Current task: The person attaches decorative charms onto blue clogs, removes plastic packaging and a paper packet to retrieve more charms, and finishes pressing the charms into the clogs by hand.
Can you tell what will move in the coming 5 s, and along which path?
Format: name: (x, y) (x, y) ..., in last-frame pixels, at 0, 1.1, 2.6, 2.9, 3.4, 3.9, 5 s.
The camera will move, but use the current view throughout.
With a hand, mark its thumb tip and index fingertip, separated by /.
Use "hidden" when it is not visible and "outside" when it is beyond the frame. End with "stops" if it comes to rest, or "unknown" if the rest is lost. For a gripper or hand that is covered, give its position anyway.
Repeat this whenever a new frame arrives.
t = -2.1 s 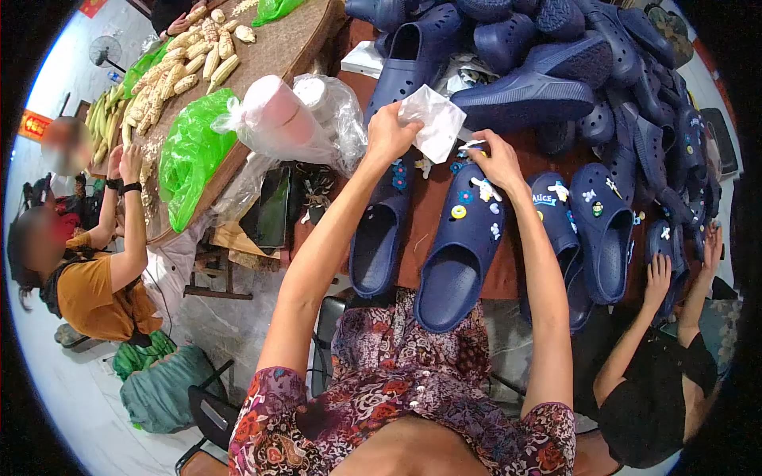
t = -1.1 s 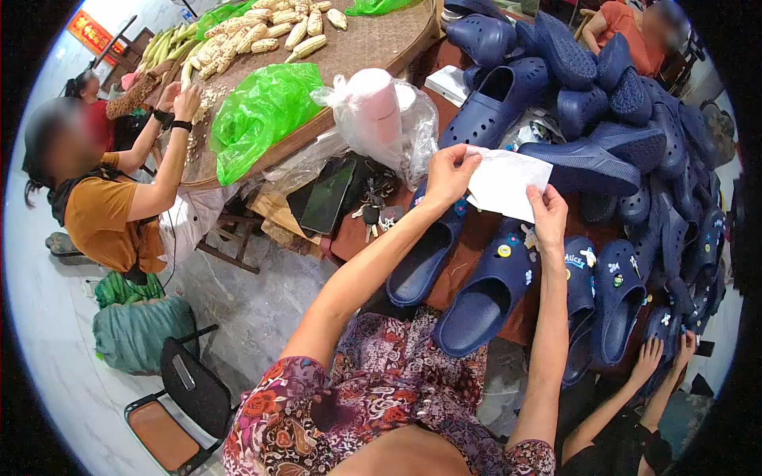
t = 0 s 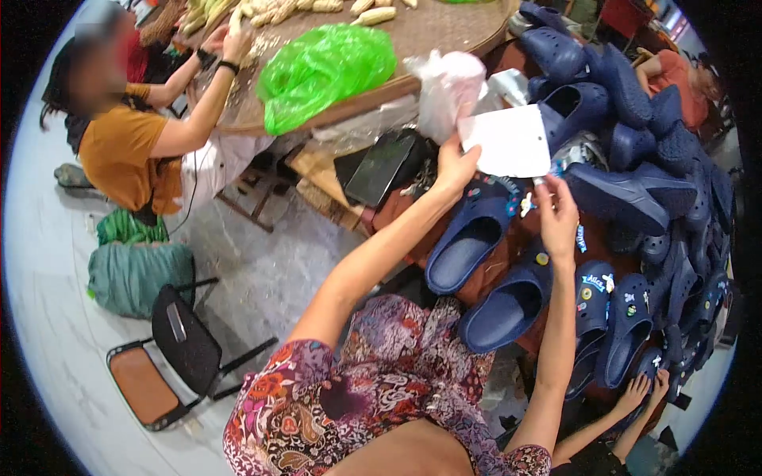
white paper packet: (507, 142) (512, 85) (501, 86) (498, 87) (497, 93) hidden hidden
left hand: (481, 149)/(481, 138) (507, 98)/(486, 84) (509, 100)/(502, 94) (507, 103)/(504, 101) (529, 113)/(532, 102) (352, 217)/(356, 207) (403, 263)/(401, 255)
right hand: (543, 186)/(542, 179) (570, 271)/(570, 265) (566, 266)/(566, 261) (568, 264)/(567, 260) (572, 266)/(572, 259) (556, 275)/(554, 268) (418, 340)/(414, 332)

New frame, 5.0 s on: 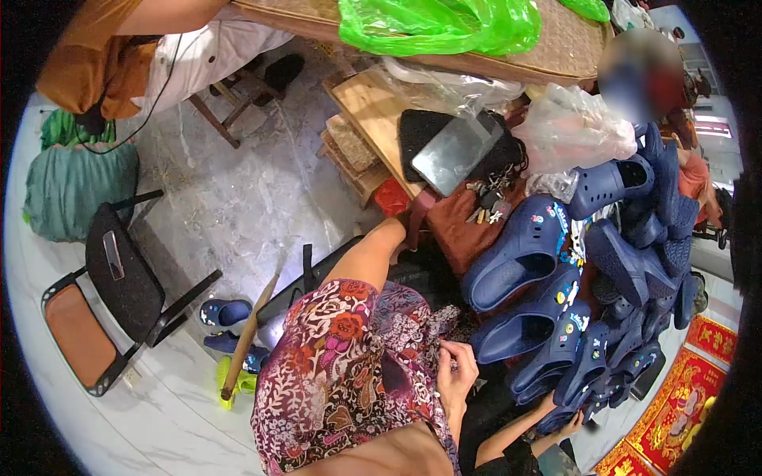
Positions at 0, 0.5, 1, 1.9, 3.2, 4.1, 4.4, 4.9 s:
left hand: (396, 226)/(394, 215) (391, 225)/(387, 216) (404, 230)/(400, 221) (422, 240)/(418, 234) (417, 200)/(415, 186) (421, 196)/(415, 189) (425, 201)/(421, 190) (332, 215)/(341, 213)
right hand: (446, 350)/(445, 343) (458, 336)/(458, 330) (459, 324)/(458, 316) (434, 330)/(428, 324) (446, 337)/(444, 332) (448, 340)/(441, 333) (444, 340)/(442, 331) (452, 326)/(455, 314)

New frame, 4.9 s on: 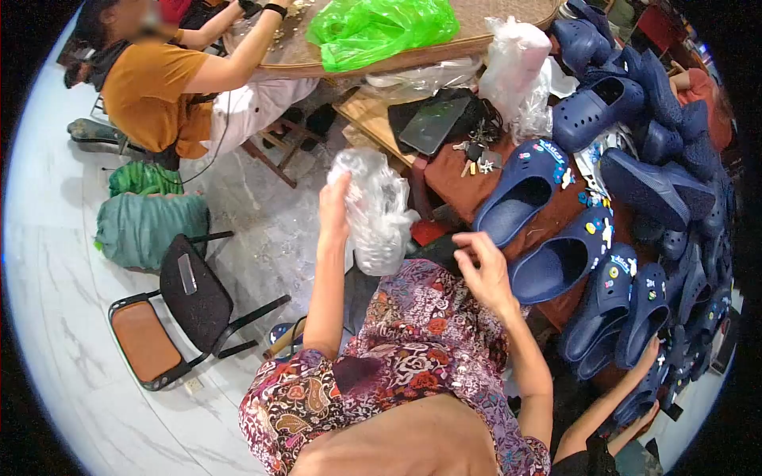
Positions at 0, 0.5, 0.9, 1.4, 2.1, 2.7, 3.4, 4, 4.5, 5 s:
white paper packet: (560, 81) (560, 81) (560, 81) (560, 81) (560, 81) (552, 65) (568, 50) (576, 135) hidden hidden
white empty wrapper: hidden hidden hidden hidden hidden (537, 59) (550, 31) hidden hidden hidden
clear plastic bag: (375, 211) (452, 126) (544, 130) (578, 140) (582, 162) (580, 144) (577, 158) (589, 148) (585, 71) (561, 70)
left hand: (346, 175)/(356, 177) (402, 89)/(402, 87) (535, 125)/(510, 95) (509, 102)/(512, 100) (554, 132)/(546, 116) (578, 148)/(564, 110) (558, 147)/(553, 131) (576, 113)/(589, 89) (589, 116)/(594, 102) (585, 105)/(570, 84)
right hand: (459, 252)/(459, 239) (509, 146)/(510, 130) (581, 155)/(577, 136) (631, 155)/(637, 130) (617, 146)/(615, 147) (554, 80)/(557, 74) (584, 68)/(589, 68) (591, 156)/(589, 138) (573, 85)/(571, 85) (564, 73)/(563, 78)

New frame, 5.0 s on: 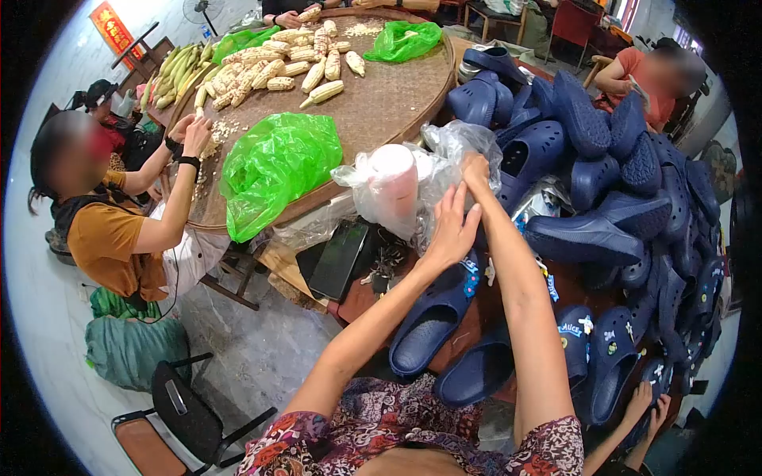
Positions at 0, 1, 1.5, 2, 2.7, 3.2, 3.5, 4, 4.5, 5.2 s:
navy clog with white character and yellow ring charms: (479, 367) (479, 367) (479, 367) (479, 367) (479, 367) (479, 367) (498, 348) stops
left hand: (477, 208)/(460, 184) (418, 286)/(422, 274) (357, 282)/(326, 239) (347, 287)/(313, 251) (457, 342)/(460, 336) (480, 356)/(492, 343) (469, 352)/(488, 343) (465, 356)/(483, 345) (489, 384)/(495, 360) (501, 349)/(503, 344)
right hand: (465, 155)/(467, 159) (449, 165)/(450, 154) (455, 211)/(453, 199) (460, 245)/(468, 213) (532, 275)/(531, 268) (534, 310)/(545, 289) (565, 300)/(564, 291) (544, 284)/(545, 278) (540, 282)/(542, 276) (549, 285)/(551, 281)

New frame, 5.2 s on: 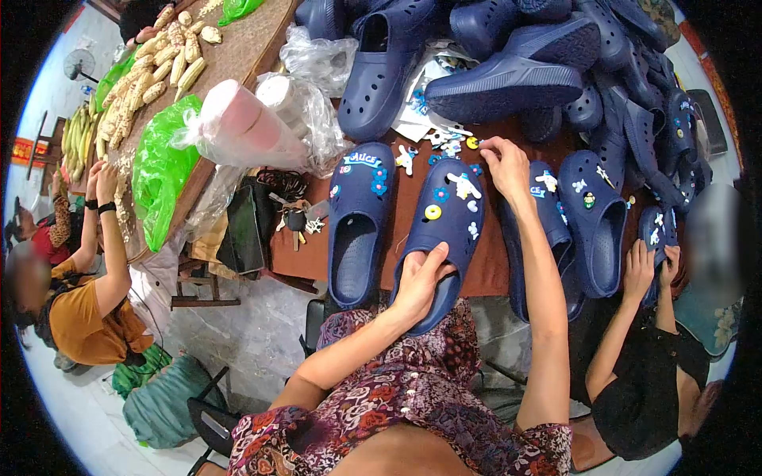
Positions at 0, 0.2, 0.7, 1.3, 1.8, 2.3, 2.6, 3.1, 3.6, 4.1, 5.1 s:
small yellow charm: (473, 143) (472, 143) (478, 142) (476, 226) (477, 236) (479, 241) (475, 238) (474, 235) (473, 235) (467, 235) (466, 232)
left hand: (444, 243)/(449, 236) (444, 244)/(448, 235) (443, 241)/(446, 241) (458, 240)/(455, 226) (453, 242)/(457, 237) (447, 242)/(454, 236) (446, 242)/(454, 236) (448, 243)/(454, 232) (453, 244)/(460, 234) (453, 245)/(458, 235) (430, 232)/(447, 227)
right hand: (483, 151)/(485, 146) (475, 151)/(479, 141) (477, 142)/(482, 140) (478, 226)/(477, 217) (481, 236)/(476, 226) (484, 242)/(479, 234) (480, 239)/(475, 230) (478, 235)/(474, 229) (478, 235)/(473, 228) (471, 234)/(471, 231) (470, 261)/(483, 234)

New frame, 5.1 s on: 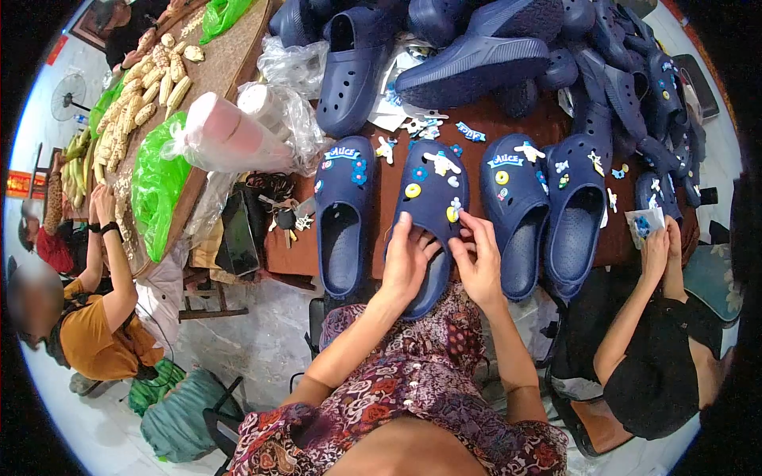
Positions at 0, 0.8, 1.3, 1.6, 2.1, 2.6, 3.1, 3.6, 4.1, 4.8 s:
navy clog with white character and yellow ring charms: (426, 224) (422, 226) (422, 223) (421, 224) (411, 241) stops
small blue flower charm: (456, 150) (456, 150) (456, 152) (459, 151) (463, 204) (368, 184) (335, 191) (343, 195) (344, 192) (355, 197)
left hand: (409, 213)/(428, 208) (396, 219)/(417, 212) (401, 219)/(420, 212) (395, 216)/(418, 209) (374, 253)/(376, 239) (315, 211)/(335, 205) (338, 212)/(345, 200) (345, 213)/(352, 199) (349, 215)/(357, 200) (359, 216)/(366, 198)
right hand: (454, 240)/(464, 212) (467, 162)/(465, 153) (463, 153)/(460, 151) (464, 153)/(464, 145) (466, 202)/(464, 195) (372, 181)/(366, 173) (334, 186)/(331, 181) (343, 186)/(342, 180) (347, 185)/(347, 180) (357, 192)/(357, 183)

